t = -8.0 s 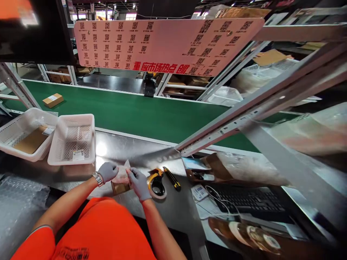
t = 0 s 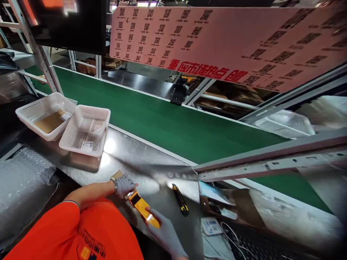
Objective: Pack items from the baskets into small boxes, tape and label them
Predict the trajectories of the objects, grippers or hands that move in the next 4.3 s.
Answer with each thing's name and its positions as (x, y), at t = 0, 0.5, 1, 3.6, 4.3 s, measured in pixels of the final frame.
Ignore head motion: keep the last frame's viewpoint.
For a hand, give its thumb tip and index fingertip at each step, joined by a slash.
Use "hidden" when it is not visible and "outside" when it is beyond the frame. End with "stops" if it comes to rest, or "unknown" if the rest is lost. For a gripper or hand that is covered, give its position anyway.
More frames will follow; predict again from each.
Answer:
small brown cardboard box: hidden (115, 183) (111, 190) (117, 169) (125, 176)
yellow tape dispenser with tape roll: (142, 207) (134, 196) (114, 183) (153, 186) (153, 186)
white shipping label: (87, 147) (87, 147) (87, 147) hidden (121, 166)
right hand: (149, 222)/(145, 210) (141, 211)/(134, 197) (120, 194)/(117, 184) (122, 169)/(122, 167) (129, 178)/(124, 178)

